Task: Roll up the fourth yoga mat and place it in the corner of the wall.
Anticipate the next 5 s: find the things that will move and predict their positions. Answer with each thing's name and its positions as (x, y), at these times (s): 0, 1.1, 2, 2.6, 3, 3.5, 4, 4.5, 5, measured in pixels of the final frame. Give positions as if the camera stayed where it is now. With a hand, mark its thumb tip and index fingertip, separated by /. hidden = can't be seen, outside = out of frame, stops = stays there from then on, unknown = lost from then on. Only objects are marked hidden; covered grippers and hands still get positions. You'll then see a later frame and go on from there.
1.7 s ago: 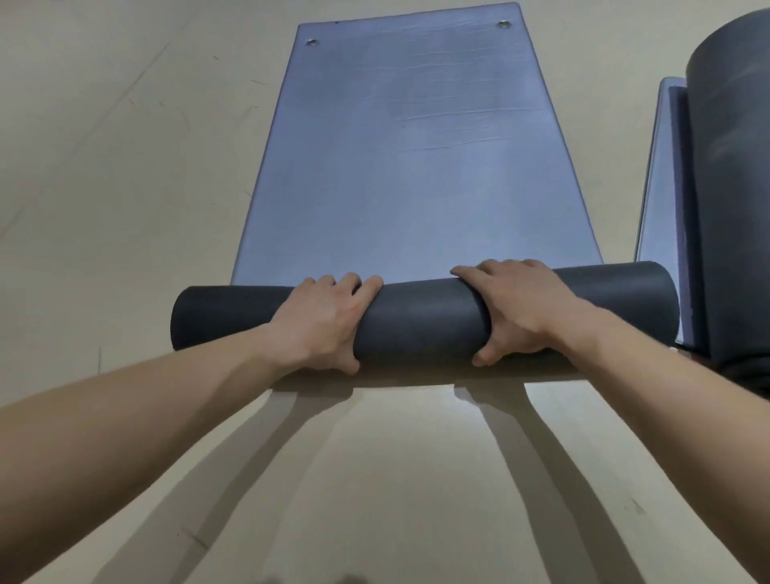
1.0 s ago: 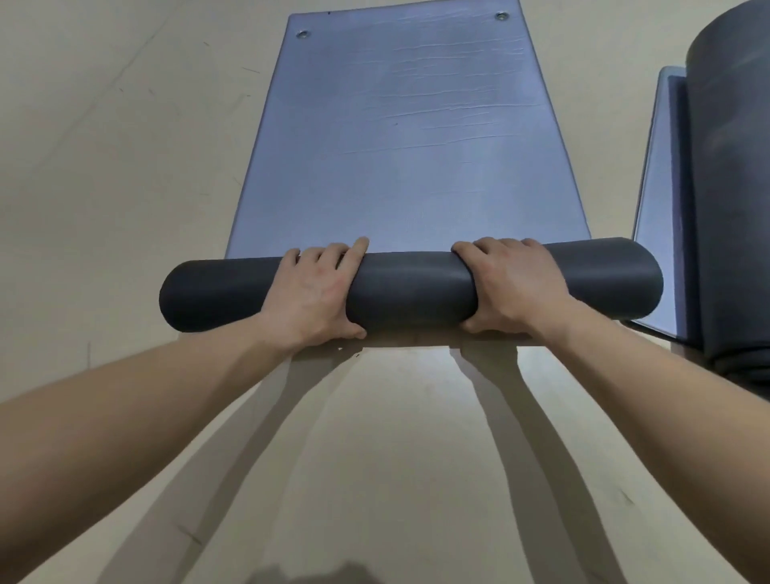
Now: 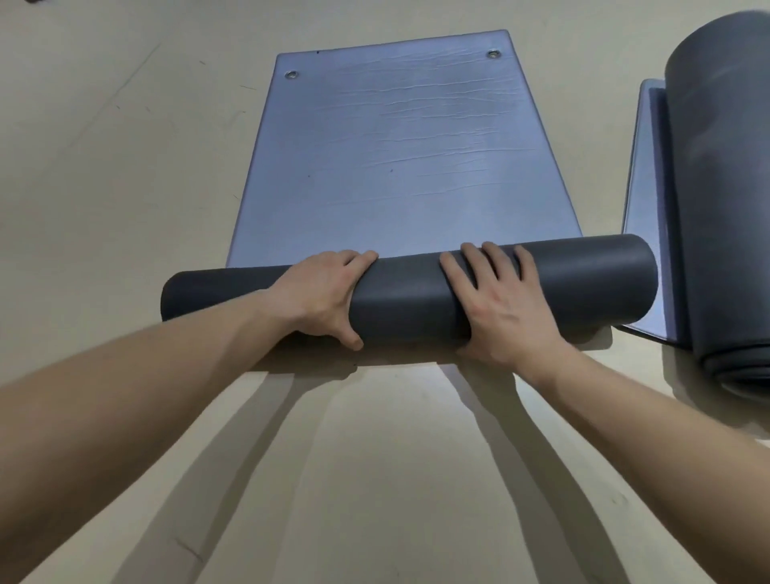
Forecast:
black yoga mat with blue-grey inner side: (409, 295) (412, 291) (407, 295) (406, 312) (408, 285) (420, 325) (406, 287) (407, 319) (406, 296)
left hand: (368, 342)/(375, 250) (371, 328)/(379, 248) (367, 346)/(371, 247) (344, 361)/(364, 273) (360, 324)/(364, 244) (353, 354)/(366, 295) (367, 333)/(365, 233) (346, 369)/(368, 274) (368, 345)/(369, 244)
right hand: (457, 347)/(451, 258) (453, 341)/(448, 249) (449, 353)/(436, 249) (468, 373)/(451, 273) (450, 334)/(451, 238) (455, 369)/(449, 262) (461, 356)/(451, 249) (450, 354)/(439, 265) (447, 358)/(452, 250)

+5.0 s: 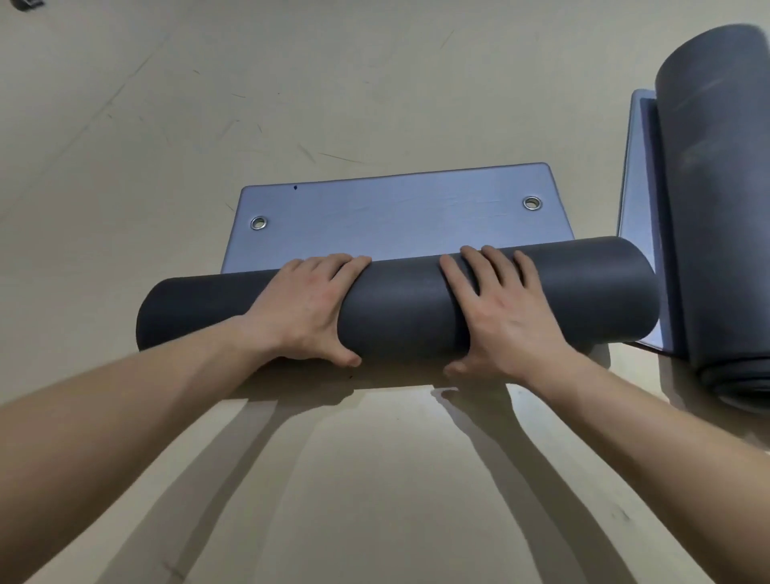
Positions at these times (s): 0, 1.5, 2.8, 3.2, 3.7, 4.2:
black yoga mat with blue-grey inner side: (402, 308) (392, 275) (534, 376) (524, 326) (536, 325) (495, 296)
left hand: (363, 359)/(363, 255) (350, 329)/(356, 221) (515, 362)/(458, 346) (518, 366)/(534, 266) (523, 322)/(523, 270) (427, 182)/(380, 133)
right hand: (444, 371)/(448, 262) (440, 320)/(422, 214) (501, 332)/(509, 294) (622, 377)/(647, 374) (719, 523)/outside (691, 494)/outside

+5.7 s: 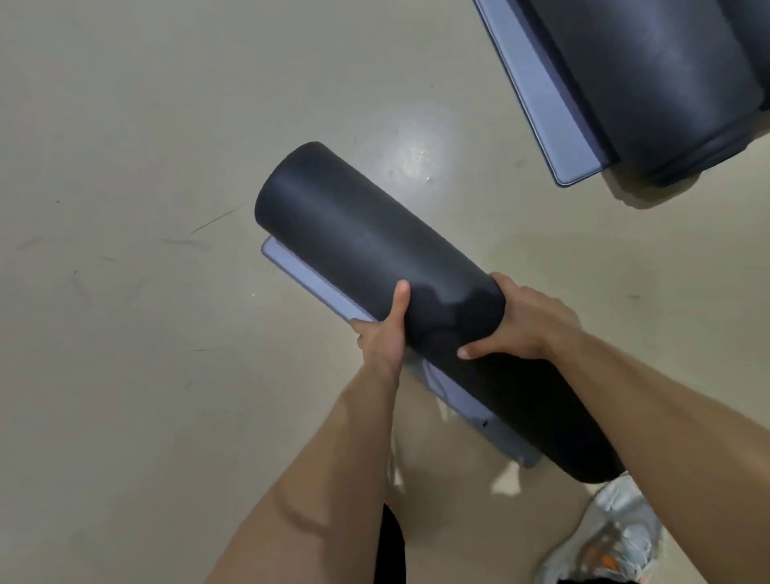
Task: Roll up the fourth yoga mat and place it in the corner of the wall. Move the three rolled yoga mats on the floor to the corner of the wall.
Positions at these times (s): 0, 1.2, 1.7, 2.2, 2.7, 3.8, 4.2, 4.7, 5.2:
black yoga mat with blue-grey inner side: (431, 303) (580, 282) outside outside outside outside outside outside outside
left hand: (402, 279)/(361, 313) outside unknown
right hand: (454, 356)/(483, 281) outside unknown

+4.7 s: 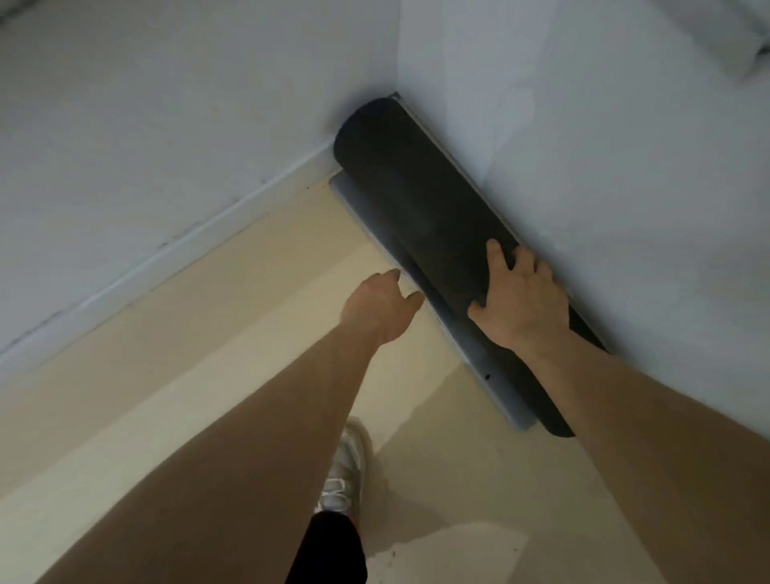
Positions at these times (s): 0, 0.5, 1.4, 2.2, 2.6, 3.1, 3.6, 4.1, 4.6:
left hand: (418, 287)/(394, 270) outside/(69, 518) unknown
right hand: (466, 300)/(495, 235) (251, 573)/(267, 423) unknown

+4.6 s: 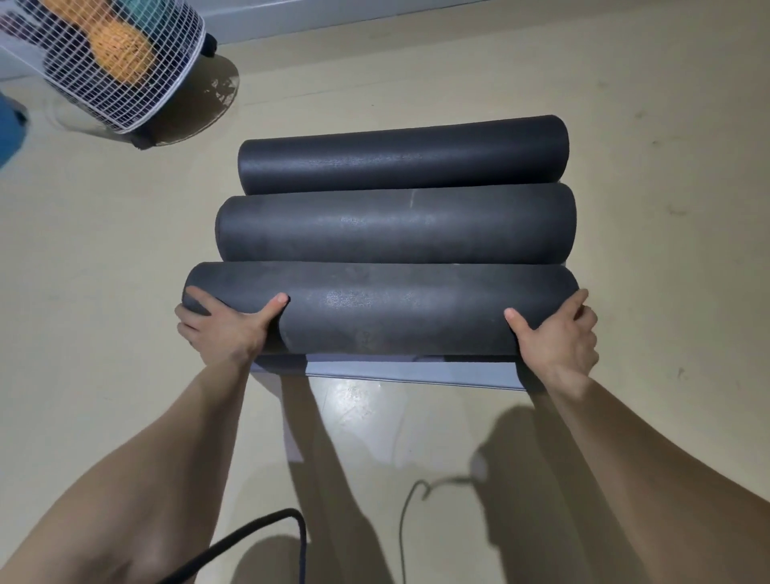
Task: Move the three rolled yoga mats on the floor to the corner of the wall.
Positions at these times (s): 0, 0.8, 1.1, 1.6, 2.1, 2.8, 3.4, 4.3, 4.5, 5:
dark grey rolled yoga mat: (385, 309) (376, 331) (360, 388) (340, 413) (310, 421) hidden hidden outside outside outside
left hand: (282, 293)/(190, 293) (360, 346)/(320, 378) (317, 363)/(303, 397) (304, 384)/(277, 419) (285, 395)/(252, 422) unknown
right hand: (507, 312)/(577, 293) (432, 379)/(438, 289) (384, 434)/(411, 373) (321, 433)/(342, 364) (288, 452)/(309, 377) unknown

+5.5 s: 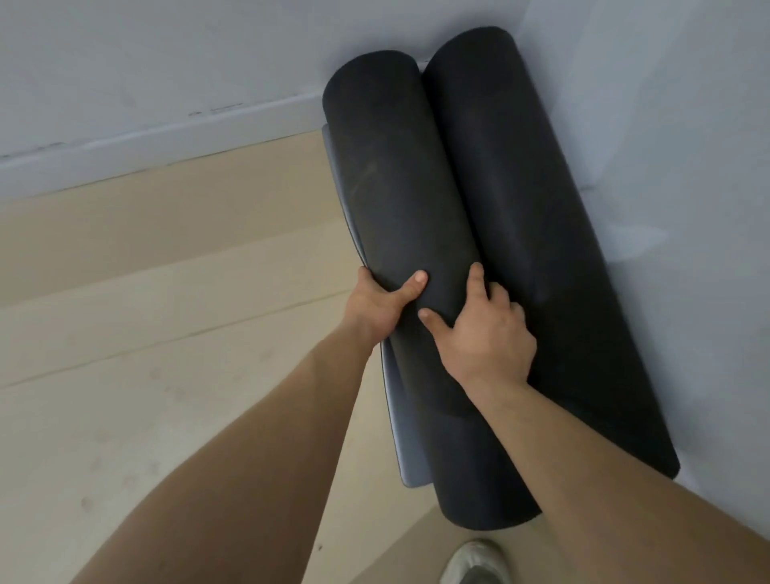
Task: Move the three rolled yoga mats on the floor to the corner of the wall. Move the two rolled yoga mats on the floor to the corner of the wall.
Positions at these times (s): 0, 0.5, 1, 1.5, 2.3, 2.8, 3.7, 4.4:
dark grey rolled yoga mat: (427, 289) (396, 272) (396, 272) hidden hidden hidden hidden hidden
left hand: (428, 275)/(392, 273) (276, 362)/(245, 325) unknown
right hand: (423, 307)/(479, 256) (381, 354)/(438, 285) unknown

